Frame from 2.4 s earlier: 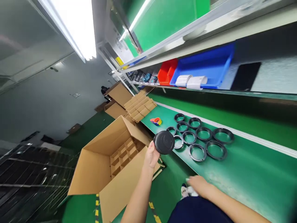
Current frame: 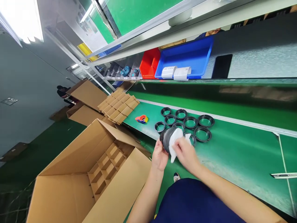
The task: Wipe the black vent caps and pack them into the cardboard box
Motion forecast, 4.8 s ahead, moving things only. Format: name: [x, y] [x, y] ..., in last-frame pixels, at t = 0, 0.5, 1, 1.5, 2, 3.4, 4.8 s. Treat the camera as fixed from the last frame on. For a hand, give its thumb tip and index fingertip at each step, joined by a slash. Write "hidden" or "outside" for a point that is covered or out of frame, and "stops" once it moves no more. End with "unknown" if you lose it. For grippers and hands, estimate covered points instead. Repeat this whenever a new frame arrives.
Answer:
black round vent cap: [169, 140] [172, 142] [172, 141] [196, 161] [205, 170] [211, 170] [259, 140]
white wiping cloth: [176, 142] [184, 139] [198, 140] [212, 141] [192, 144] [198, 145] [267, 130]
left hand: [161, 141]/[162, 139] [164, 141]/[164, 139] [161, 140]/[162, 135] [184, 147]/[184, 149] [193, 152]/[193, 155] [200, 152]/[200, 154] [239, 133]/[236, 135]
right hand: [175, 149]/[176, 151] [187, 137]/[187, 139] unknown

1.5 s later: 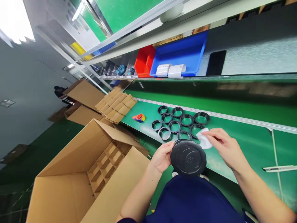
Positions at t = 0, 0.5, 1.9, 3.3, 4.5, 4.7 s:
black round vent cap: [188, 159] [196, 168] [202, 167] [250, 136] [256, 118] [256, 120]
white wiping cloth: [204, 138] [184, 142] [190, 143] [255, 126] [293, 121] [268, 123]
left hand: [176, 146]/[176, 147] [185, 150]/[185, 153] [192, 149]/[192, 152] [230, 130]/[228, 132] [245, 118]/[242, 117] unknown
right hand: [207, 139]/[201, 137] [189, 155]/[186, 152] [191, 157]/[195, 153] [248, 138]/[238, 142] [283, 131]/[275, 129] [266, 118]/[253, 121]

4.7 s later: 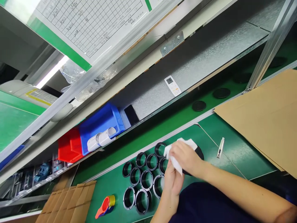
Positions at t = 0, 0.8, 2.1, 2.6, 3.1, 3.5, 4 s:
black round vent cap: [176, 148] [176, 160] [175, 156] [163, 150] [167, 152] [171, 151] [174, 157]
white wiping cloth: [178, 152] [197, 146] [183, 138] [189, 179] [191, 159] [181, 158] [196, 151]
right hand: [173, 152]/[172, 156] [197, 143]/[197, 142] [185, 137]/[185, 137] [185, 169]/[187, 173] [190, 155]/[191, 158] [185, 165]/[179, 162] [197, 148]/[194, 149]

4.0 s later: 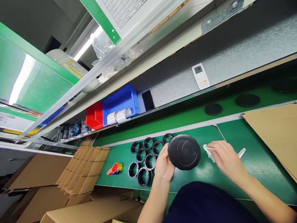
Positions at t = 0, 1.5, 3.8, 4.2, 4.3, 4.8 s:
black round vent cap: [184, 152] [192, 170] [196, 181] [192, 164] [184, 154] [176, 144]
white wiping cloth: [209, 152] [195, 143] [188, 157] [198, 148] [204, 148] [201, 160]
left hand: [171, 147]/[170, 145] [182, 152]/[181, 158] [189, 161]/[189, 163] [180, 151]/[181, 154] [175, 148]/[177, 149] [172, 148]/[172, 144]
right hand: [210, 150]/[206, 150] [196, 140]/[195, 141] [194, 169]/[187, 165] [200, 144]/[198, 145] [203, 139]/[202, 142] [199, 146]/[199, 152]

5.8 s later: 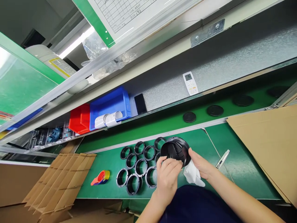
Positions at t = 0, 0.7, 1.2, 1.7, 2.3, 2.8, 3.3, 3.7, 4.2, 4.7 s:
black round vent cap: [176, 152] [178, 160] [178, 159] [177, 158] [177, 154] [175, 159] [173, 164] [178, 170] stops
white wiping cloth: [194, 175] [196, 183] [195, 181] [194, 179] [190, 173] [188, 166] [195, 166] [190, 154] stops
left hand: [176, 169]/[185, 165] [184, 175]/[176, 170] [183, 178]/[163, 165] [182, 177]/[159, 160] [187, 178]/[168, 145] [172, 168]/[166, 145] [159, 154]/[170, 148] [164, 158]/[171, 160] [167, 157]/[169, 161] [168, 154]/[175, 159]
right hand: [187, 148]/[174, 152] [190, 148]/[171, 155] [190, 149]/[176, 159] [189, 149]/[176, 160] [180, 160]/[176, 160] [180, 187]/[179, 141] [186, 153]/[181, 147] [178, 153]/[177, 153] [178, 154]/[180, 157] [182, 150]/[177, 155]

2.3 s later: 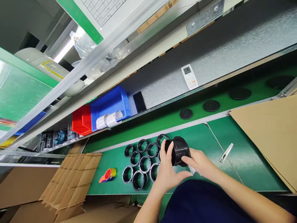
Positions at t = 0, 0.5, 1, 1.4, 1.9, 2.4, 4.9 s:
black round vent cap: [178, 151] [176, 156] [175, 161] [180, 167] [182, 168] [182, 167] [230, 61]
white wiping cloth: [192, 169] [190, 162] [197, 162] [192, 150] [191, 151] [193, 151] [237, 96]
left hand: [189, 174]/[168, 142] [174, 166]/[167, 143] [160, 152]/[171, 145] [165, 155]/[173, 157] [169, 154]/[171, 159] [169, 152]/[176, 156] unknown
right hand: [181, 158]/[178, 157] [182, 184]/[179, 138] [186, 150]/[182, 145] [178, 151]/[178, 151] [178, 151]/[181, 154] [182, 148]/[178, 152] [247, 78]/[244, 81]

